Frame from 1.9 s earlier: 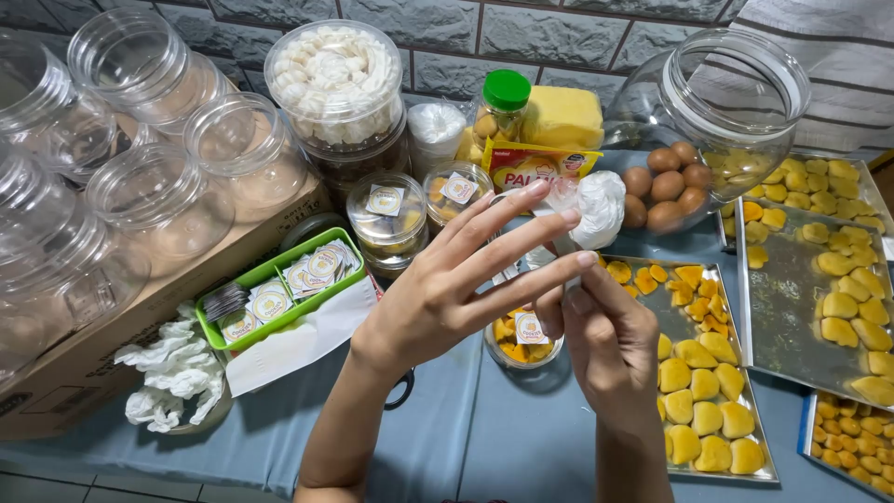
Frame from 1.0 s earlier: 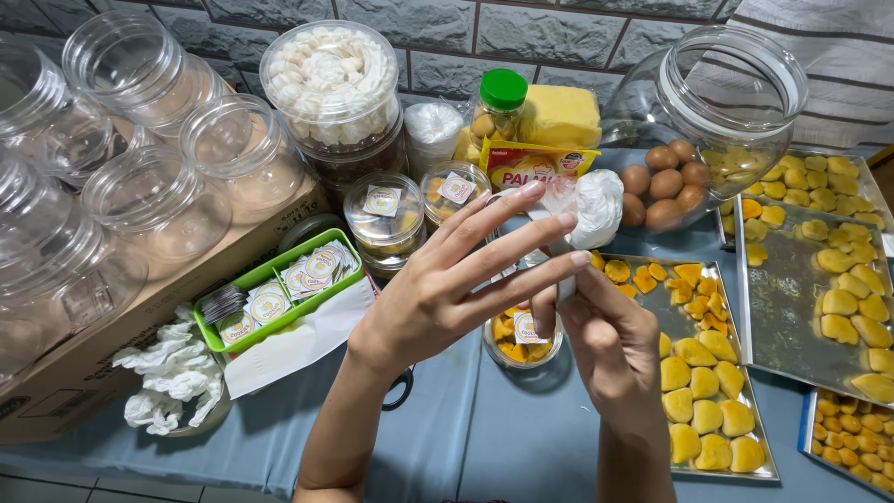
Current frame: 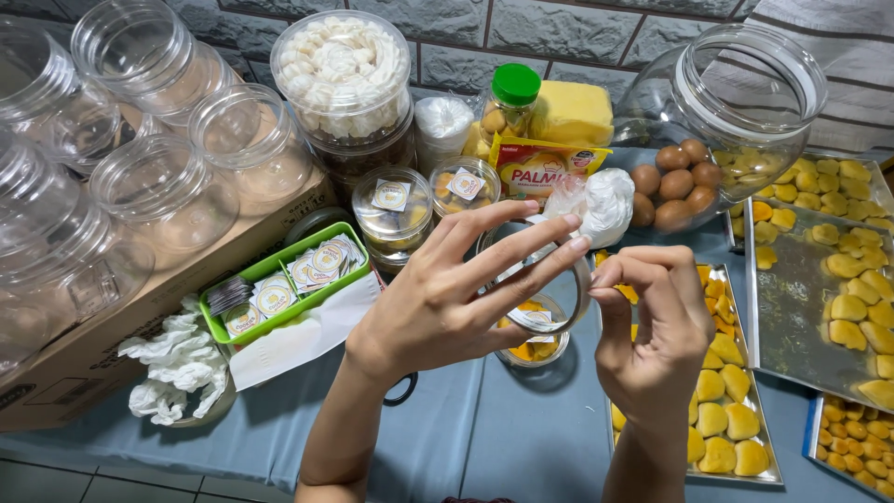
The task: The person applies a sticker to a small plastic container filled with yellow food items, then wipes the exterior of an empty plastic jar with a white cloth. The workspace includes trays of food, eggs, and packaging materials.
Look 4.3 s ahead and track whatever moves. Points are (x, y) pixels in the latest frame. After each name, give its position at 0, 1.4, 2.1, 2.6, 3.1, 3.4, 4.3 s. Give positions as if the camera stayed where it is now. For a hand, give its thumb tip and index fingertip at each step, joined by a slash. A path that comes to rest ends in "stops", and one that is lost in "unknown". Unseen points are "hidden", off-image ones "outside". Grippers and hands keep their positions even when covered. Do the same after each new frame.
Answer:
roll of clear tape: (535, 277) (543, 279) (561, 281) (556, 283) (560, 290) (561, 287) (557, 308)
left hand: (536, 299)/(577, 244) (538, 295)/(590, 252) (586, 322)/(583, 227) (577, 321)/(585, 235) (576, 332)/(589, 239) (585, 337)/(591, 234) (605, 368)/(596, 275)
right hand: (607, 277)/(596, 281) (610, 290)/(611, 287) (626, 304)/(621, 300) (606, 307)/(627, 282) (634, 301)/(626, 285) (615, 300)/(628, 292) (651, 302)/(648, 300)

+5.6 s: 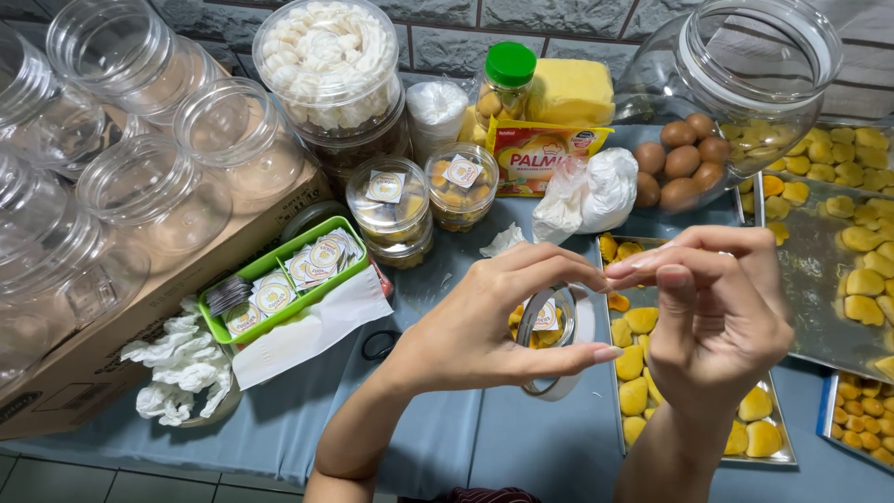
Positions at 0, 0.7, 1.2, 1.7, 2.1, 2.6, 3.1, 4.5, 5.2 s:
roll of clear tape: (553, 335) (519, 329) (531, 359) (529, 363) (526, 363) (513, 344) (407, 262) (447, 309) (454, 271)
black-handled scissors: (380, 347) (380, 347) (380, 347) (380, 347) (380, 347) (380, 347) (380, 347) (432, 375) (432, 378)
left hand: (606, 360)/(608, 290) (558, 350)/(560, 287) (580, 360)/(585, 271) (574, 368)/(587, 269) (567, 394)/(594, 290) (552, 368)/(582, 311) (443, 283)/(412, 176) (503, 332)/(492, 240) (501, 291)/(500, 238)
right hand: (670, 258)/(647, 269) (597, 266)/(608, 261) (582, 253)/(597, 248) (579, 259)/(595, 253) (598, 299)/(591, 259) (590, 282)/(581, 269) (435, 356)/(422, 338) (443, 378)/(478, 343) (450, 378)/(478, 367)

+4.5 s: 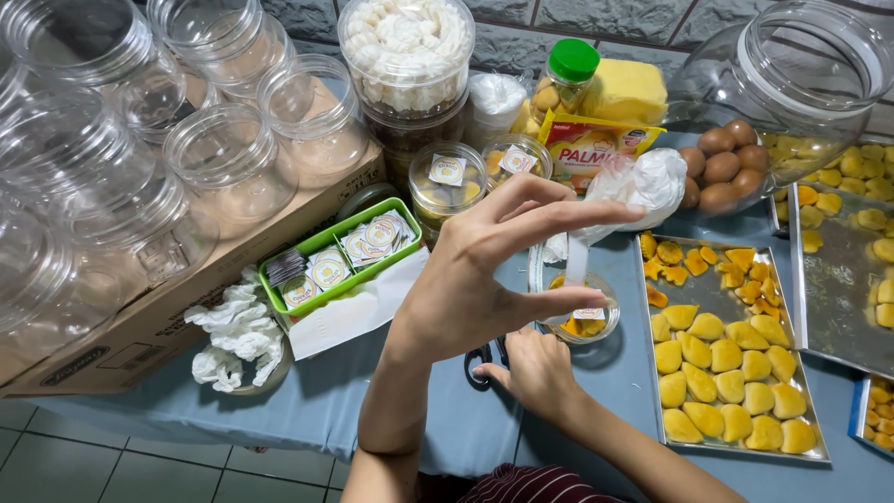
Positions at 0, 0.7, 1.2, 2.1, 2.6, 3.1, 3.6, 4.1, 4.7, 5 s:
roll of clear tape: (557, 277) (553, 244) (566, 265) (604, 343) (605, 353) (606, 354) (579, 334) (521, 277) (550, 320) (560, 312)
black-handled scissors: (485, 358) (492, 358) (508, 391) (682, 400) (672, 405) (671, 404) (697, 392) (485, 361) (545, 308) (545, 308)
small piece of clear tape: hidden hidden hidden hidden hidden hidden (689, 310) (605, 226) (639, 303) (637, 302)
left hand: (608, 302)/(620, 209) (592, 268)/(614, 211) (617, 291)/(617, 193) (624, 405)/(714, 332) (605, 407)/(714, 353) (614, 415)/(717, 358) (584, 365)/(686, 305) (548, 319)/(602, 223) (563, 368)/(629, 298) (576, 363)/(634, 298)
right hand: (477, 367)/(512, 335) (487, 367)/(515, 357) (519, 404)/(516, 406) (664, 484)/(705, 389) (656, 497)/(703, 398) (678, 461)/(711, 400) (665, 479)/(716, 392) (508, 411)/(510, 348) (692, 268)/(615, 239) (643, 295)/(635, 235)

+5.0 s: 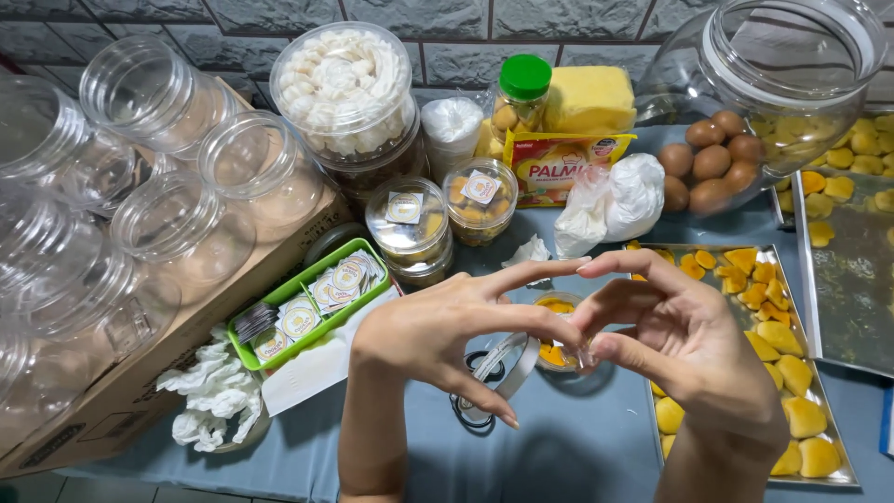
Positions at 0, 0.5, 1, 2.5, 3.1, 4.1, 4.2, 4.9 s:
roll of clear tape: (500, 372) (495, 360) (494, 351) hidden hidden (478, 310) stops
small piece of clear tape: (584, 354) (586, 331) (585, 297) (609, 305) (605, 306) (592, 319) (592, 318) (569, 334)
left hand: (519, 428)/(578, 352) (529, 404)/(577, 325) (527, 399)/(584, 277) (592, 319)/(609, 295) (590, 317)/(600, 293) (576, 334)/(586, 327) (574, 339)/(588, 327) (557, 339)/(557, 304)
right hand: (593, 344)/(584, 275) (595, 340)/(612, 272) (565, 332)/(602, 245) (630, 307)/(649, 245) (651, 299)/(646, 243) (637, 366)/(639, 332) (637, 363)/(635, 330) (586, 336)/(580, 308)

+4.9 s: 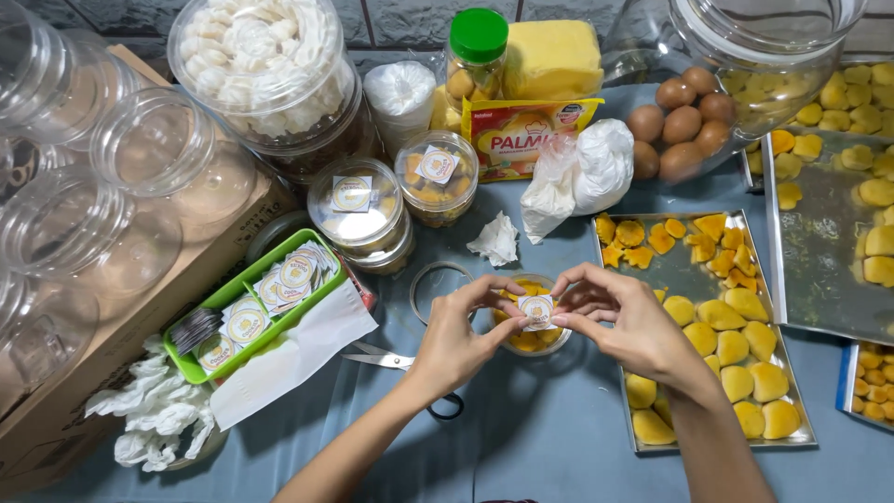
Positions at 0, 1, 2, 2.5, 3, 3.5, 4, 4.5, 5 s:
left hand: (525, 326)/(524, 288) (521, 315)/(523, 284) (540, 355)/(533, 327) (541, 353)/(537, 316) (541, 353)/(537, 316) (539, 350)/(538, 316) (535, 356)/(536, 318) stops
right hand: (556, 319)/(549, 290) (559, 314)/(556, 262) (547, 310)/(551, 266) (551, 310)/(553, 266) (565, 295)/(554, 291) (542, 346)/(539, 308) (532, 354)/(536, 311) (539, 344)/(545, 313) (531, 343)/(545, 306)

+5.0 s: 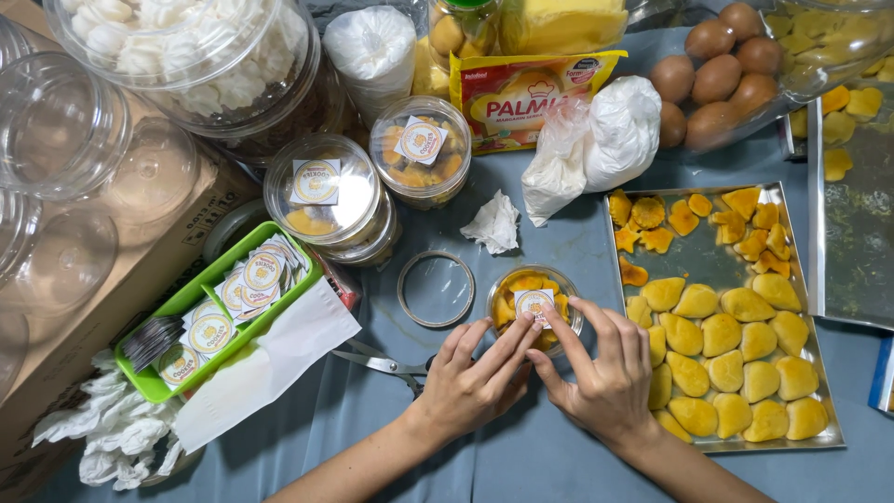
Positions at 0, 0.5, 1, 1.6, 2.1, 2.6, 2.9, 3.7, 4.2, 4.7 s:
left hand: (529, 363)/(537, 322) (529, 363)/(538, 323) (528, 362)/(537, 324) (535, 365)/(537, 326) (521, 347)/(528, 331) (527, 349)/(531, 332) (531, 353)/(528, 333) (508, 360)/(506, 347) (499, 355)/(509, 347) (500, 358)/(509, 349)
right hand: (531, 350)/(547, 307) (550, 342)/(557, 311) (545, 337)/(559, 302) (535, 359)/(539, 314) (518, 377)/(526, 312) (506, 392)/(520, 316) (497, 396)/(516, 318) (512, 356)/(520, 323) stops

